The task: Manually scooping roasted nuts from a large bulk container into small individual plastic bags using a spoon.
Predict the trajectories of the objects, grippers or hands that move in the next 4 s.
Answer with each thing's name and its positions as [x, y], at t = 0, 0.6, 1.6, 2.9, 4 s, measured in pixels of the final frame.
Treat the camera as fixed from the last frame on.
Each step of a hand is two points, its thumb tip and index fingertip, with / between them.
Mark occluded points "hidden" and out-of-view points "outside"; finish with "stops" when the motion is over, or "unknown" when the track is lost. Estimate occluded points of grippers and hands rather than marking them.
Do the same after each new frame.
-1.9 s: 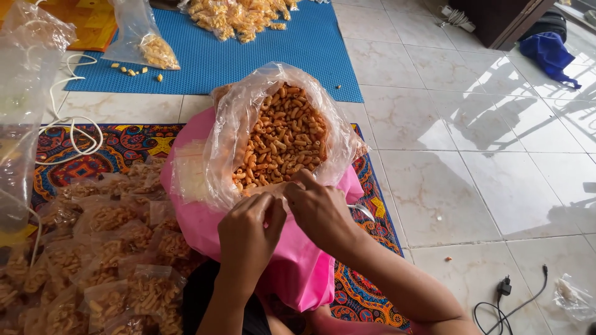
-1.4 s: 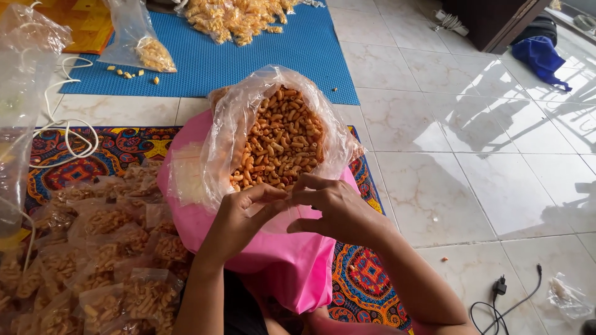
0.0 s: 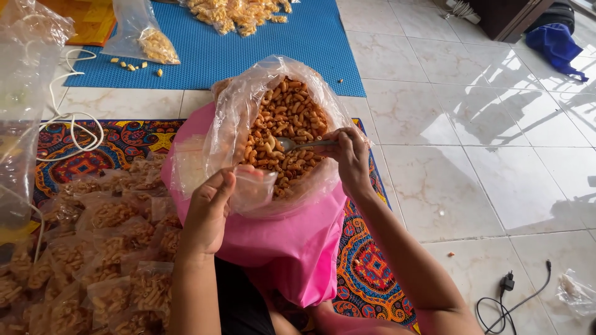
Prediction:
metal spoon: [312, 143] [340, 121] [323, 117] [400, 195] [335, 157]
small clear plastic bag: [253, 189] [275, 164] [283, 153] outside outside
left hand: [238, 164]/[258, 158] [260, 141]/[272, 144] [272, 137]/[281, 129] outside/[143, 317] outside
right hand: [345, 134]/[332, 136] [389, 102]/[373, 106] [356, 93]/[344, 102] [422, 148]/[408, 161] [387, 137]/[375, 136]

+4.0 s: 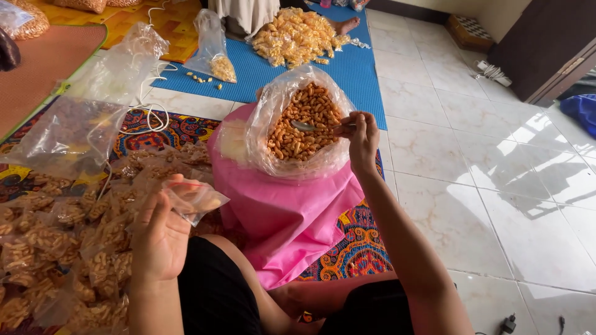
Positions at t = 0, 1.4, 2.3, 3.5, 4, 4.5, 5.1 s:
metal spoon: [321, 128] [317, 143] [333, 116] [320, 112] [296, 128] [299, 138] [318, 110]
small clear plastic bag: [197, 200] [277, 112] [277, 144] [263, 130] [255, 127] [269, 133] [276, 142]
left hand: [162, 198]/[178, 176] [264, 100]/[280, 100] [271, 129]/[276, 129] [252, 113]/[262, 111] [240, 114]/[247, 110] [255, 116]/[266, 113] [265, 125]/[274, 122]
right hand: [361, 115]/[353, 115] [343, 132]/[336, 134] [379, 102]/[364, 101] [370, 100]/[354, 102] [319, 129]/[310, 136] [322, 136]/[312, 139] [360, 105]/[349, 107]

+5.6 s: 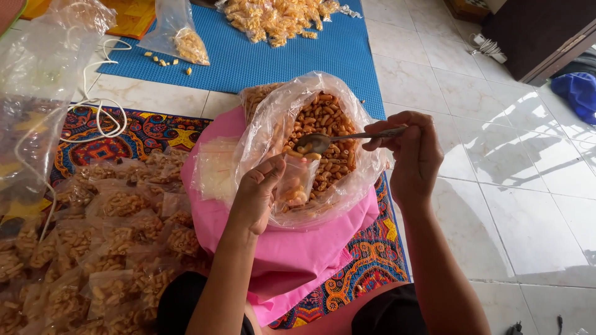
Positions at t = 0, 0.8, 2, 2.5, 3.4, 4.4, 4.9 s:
metal spoon: [348, 137] [357, 165] [358, 145] [353, 138] [336, 150] [338, 168] [373, 155]
small clear plastic bag: [294, 181] [284, 172] [295, 183] [296, 180] [297, 175] [289, 175] [298, 184]
left hand: [279, 164]/[286, 154] [269, 155]/[279, 141] [280, 164]/[289, 154] [279, 163]/[286, 153] [283, 161]/[290, 148] [269, 157]/[281, 143] [285, 167]/[296, 165]
right hand: [418, 125]/[394, 121] [402, 142]/[379, 155] [422, 141]/[403, 141] [418, 133]/[397, 126] [404, 127]/[370, 134] [375, 164]/[357, 168] [447, 151]/[423, 149]

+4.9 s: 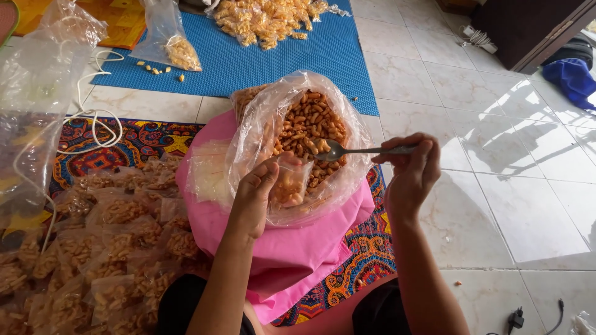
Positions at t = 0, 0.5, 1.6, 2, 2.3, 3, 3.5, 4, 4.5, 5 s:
metal spoon: [361, 151] [329, 147] [319, 139] [321, 166] [317, 166] [344, 158] [350, 151] [327, 147] [324, 157] [325, 158]
small clear plastic bag: [291, 182] [291, 184] [282, 185] [246, 172] [254, 170] [285, 179] [286, 183] [289, 186] stops
left hand: [276, 166]/[287, 164] [280, 165]/[291, 163] [266, 163]/[283, 158] [218, 155]/[236, 138] [227, 155]/[245, 138] [270, 166]/[279, 150] [272, 166]/[283, 153] [272, 168]/[286, 170] [278, 172]/[289, 165] [278, 169]/[294, 158]
right hand: [433, 143]/[410, 142] [371, 121]/[349, 121] [388, 127]/[354, 133] [351, 167]/[336, 171] [353, 174]/[339, 176] [390, 160]/[375, 159] [410, 152]/[391, 151] [383, 134]/[361, 136] [372, 142]/[349, 145] [382, 149]/[359, 149]

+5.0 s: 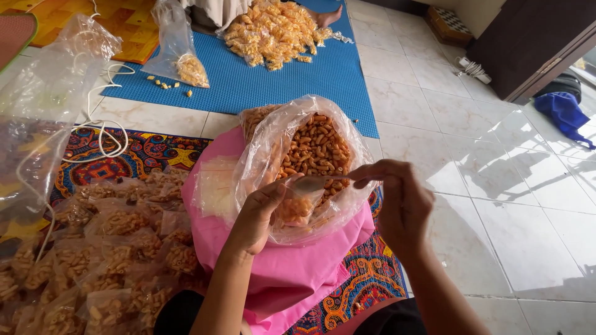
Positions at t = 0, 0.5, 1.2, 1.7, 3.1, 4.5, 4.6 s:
metal spoon: [333, 178] [356, 177] [322, 194] [354, 175] [326, 188] [347, 263] hidden
small clear plastic bag: [297, 205] [280, 197] [279, 197] [289, 203] [287, 207] [318, 261] [325, 282]
left hand: [283, 185]/[299, 175] [265, 177]/[279, 166] [261, 178]/[272, 165] [276, 185]/[287, 176] [280, 187]/[287, 175] [328, 270]/[324, 264] [330, 291]/[326, 282]
right hand: [390, 171]/[366, 169] [376, 180]/[366, 181] [350, 202]/[336, 203] [417, 173]/[396, 170] [390, 189]/[365, 189] [345, 269]/[347, 265] [355, 284]/[359, 280]

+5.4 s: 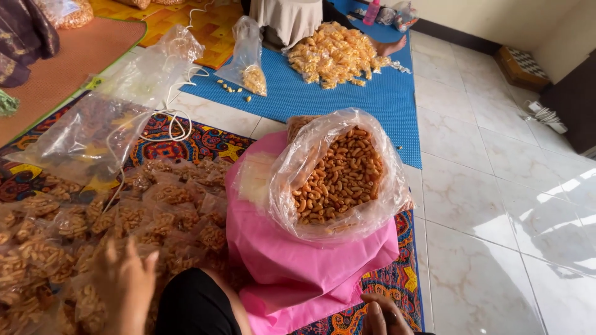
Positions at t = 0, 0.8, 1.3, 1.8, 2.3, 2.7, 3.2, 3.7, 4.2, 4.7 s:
small clear plastic bag: hidden hidden [255, 186] [300, 295] [332, 282] [299, 281] [290, 280] [292, 279] [295, 286] [283, 279]
left hand: [155, 250]/[130, 239] [264, 212]/[249, 215] [262, 213]/[259, 217] [262, 313]/[259, 316] [281, 293]/[274, 282] [289, 308]/[300, 296] [287, 307]/[290, 298] [288, 306]/[294, 294] [294, 312]/[297, 309] [287, 301]/[292, 300]
right hand: [374, 305]/[365, 299] [375, 320]/[364, 316] [372, 315]/[360, 313] [332, 288]/[316, 275] [349, 295]/[350, 293] [306, 299]/[305, 300] [295, 303]/[299, 296] [308, 293]/[309, 291] [291, 316]/[298, 301] [300, 299]/[299, 292]

